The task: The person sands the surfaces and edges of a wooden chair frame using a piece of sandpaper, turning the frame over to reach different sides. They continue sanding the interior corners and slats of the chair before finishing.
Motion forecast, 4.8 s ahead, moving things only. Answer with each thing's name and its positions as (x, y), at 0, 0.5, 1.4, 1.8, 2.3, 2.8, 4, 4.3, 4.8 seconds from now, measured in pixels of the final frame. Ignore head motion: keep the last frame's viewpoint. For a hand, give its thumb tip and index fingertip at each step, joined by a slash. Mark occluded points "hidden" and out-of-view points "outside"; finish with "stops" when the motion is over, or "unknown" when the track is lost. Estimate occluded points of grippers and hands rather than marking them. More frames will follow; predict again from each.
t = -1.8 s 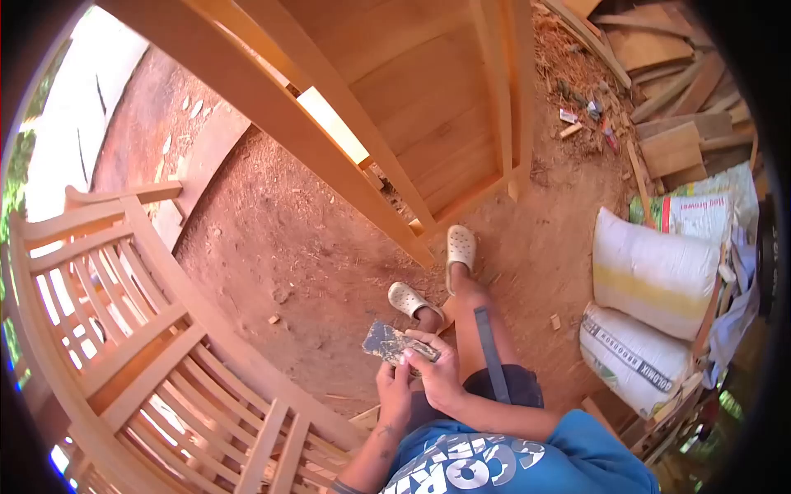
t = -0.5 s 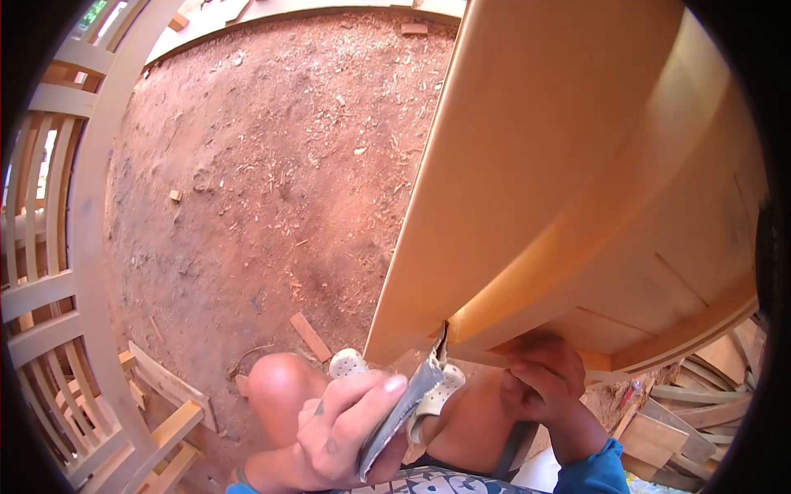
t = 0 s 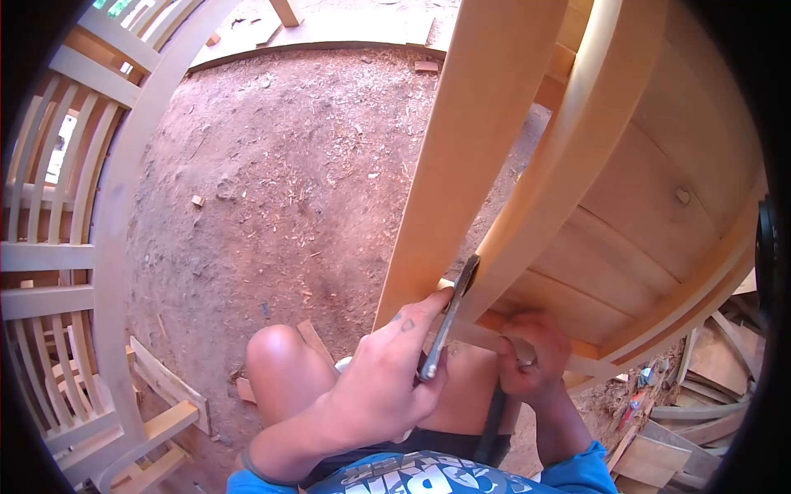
left hand: (437, 355)/(443, 289) (445, 344)/(457, 301) (447, 331)/(456, 282) (451, 344)/(462, 298) (453, 339)/(458, 296) (441, 322)/(442, 280) (452, 336)/(462, 286) (450, 327)/(449, 277) (456, 335)/(465, 290)
right hand: (501, 339)/(507, 329) (493, 332)/(495, 321) (506, 358)/(516, 357) (505, 351)/(512, 351) (510, 352)/(520, 354) (509, 356)/(520, 356) stops

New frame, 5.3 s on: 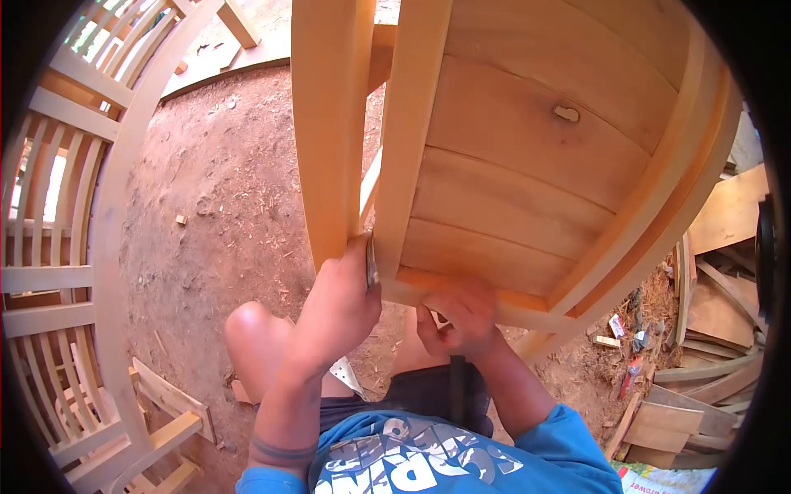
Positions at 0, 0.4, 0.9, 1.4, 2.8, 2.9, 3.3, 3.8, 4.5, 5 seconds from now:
worn dark sandpaper pad: (371, 262) (369, 272) (373, 260) (245, 308) (273, 296) (273, 294) (272, 296) (296, 381) (368, 303) (354, 283)
left hand: (366, 278)/(375, 239) (359, 293)/(368, 247) (360, 290)/(366, 225) (239, 341)/(229, 282) (266, 317)/(267, 285) (267, 317)/(266, 284) (268, 316)/(269, 283) (280, 385)/(297, 370) (305, 225)/(303, 209) (311, 228)/(313, 208)
right hand: (424, 308)/(429, 310) (421, 304)/(425, 307) (420, 304)/(423, 306) (420, 303)/(427, 305) (389, 305)/(388, 276) (371, 303)/(371, 268) (375, 298)/(368, 252) (331, 400)/(327, 323) (360, 319)/(378, 273) (342, 306)/(358, 262)

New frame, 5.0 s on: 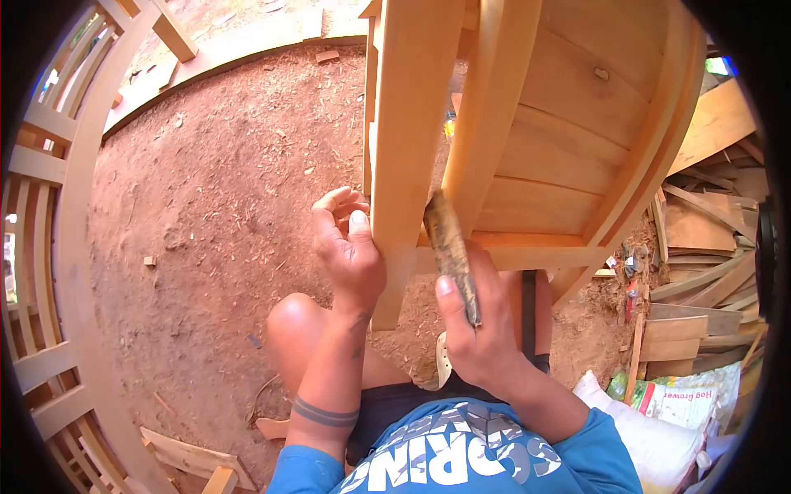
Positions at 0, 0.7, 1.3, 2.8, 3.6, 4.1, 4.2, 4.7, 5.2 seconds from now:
worn dark sandpaper pad: (452, 253) (443, 230) (430, 245) (435, 224) (432, 223) (433, 226) (430, 257) (430, 260) (433, 252)
right hand: (445, 283)/(450, 230) (434, 245)/(446, 190) (422, 273)/(440, 199) (410, 228)/(421, 179) (428, 247)/(424, 178) (424, 251)/(420, 180) (426, 265)/(418, 185) (423, 267)/(420, 182) (433, 271)/(432, 186)

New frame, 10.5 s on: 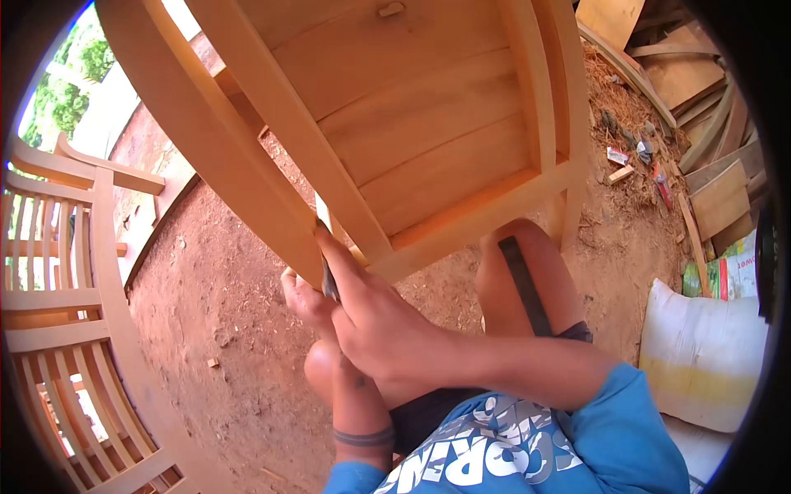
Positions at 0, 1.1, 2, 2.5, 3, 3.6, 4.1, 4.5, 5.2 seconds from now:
worn dark sandpaper pad: (329, 279) (360, 249) (333, 292) (344, 273) (355, 256) (483, 332) (475, 331) (448, 345) (446, 346)
left hand: (309, 267)/(321, 256) (300, 272)/(297, 262) (295, 275)/(292, 265) (298, 277)/(297, 267) (297, 274)/(298, 265) (291, 261)/(305, 236) (303, 236)/(319, 215) (268, 253)/(288, 236) (287, 293)/(295, 259)
right hand: (339, 297)/(327, 222) (356, 284)/(354, 215) (342, 306)/(329, 284) (342, 305)/(337, 237) (363, 297)/(355, 226) (510, 366)/(490, 304) (503, 362)/(474, 313) (470, 368)/(443, 332) (471, 356)/(438, 339)

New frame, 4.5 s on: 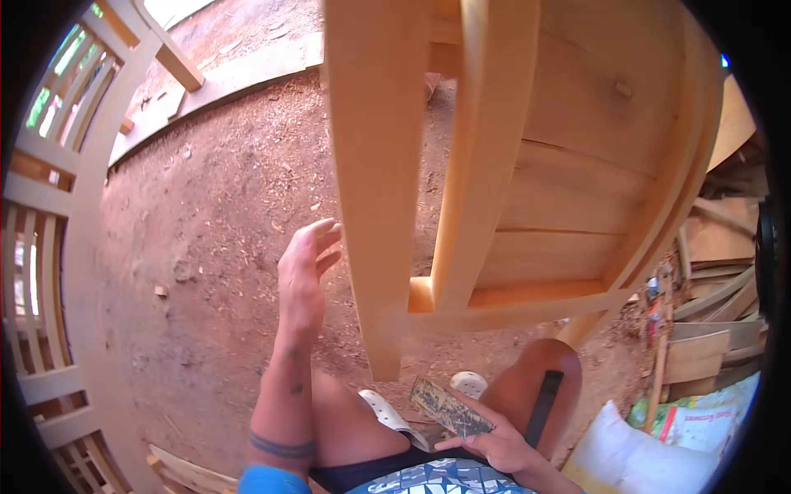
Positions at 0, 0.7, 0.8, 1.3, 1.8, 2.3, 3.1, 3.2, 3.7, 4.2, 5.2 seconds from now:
worn dark sandpaper pad: (450, 410) (452, 412) (452, 412) (457, 409) (461, 438) (511, 469) (627, 317) (631, 307) (634, 292) (627, 284) (649, 272)
left hand: (309, 234)/(334, 222) (323, 301)/(337, 256) (322, 305)/(331, 259) (298, 313)/(311, 270) (338, 334)/(322, 278) (480, 487)/(505, 451) (632, 330)/(622, 313) (635, 322)/(629, 300) (638, 292)/(628, 283) (630, 287)/(623, 276) (648, 282)/(648, 267)
right hand: (465, 440)/(448, 394) (476, 431)/(444, 401) (476, 432)/(442, 400) (486, 417)/(452, 388) (477, 451)/(456, 416) (533, 477)/(531, 454) (658, 266)/(644, 201) (655, 267)/(640, 206) (649, 271)/(640, 229) (650, 295)/(660, 273) (689, 310)/(668, 287)

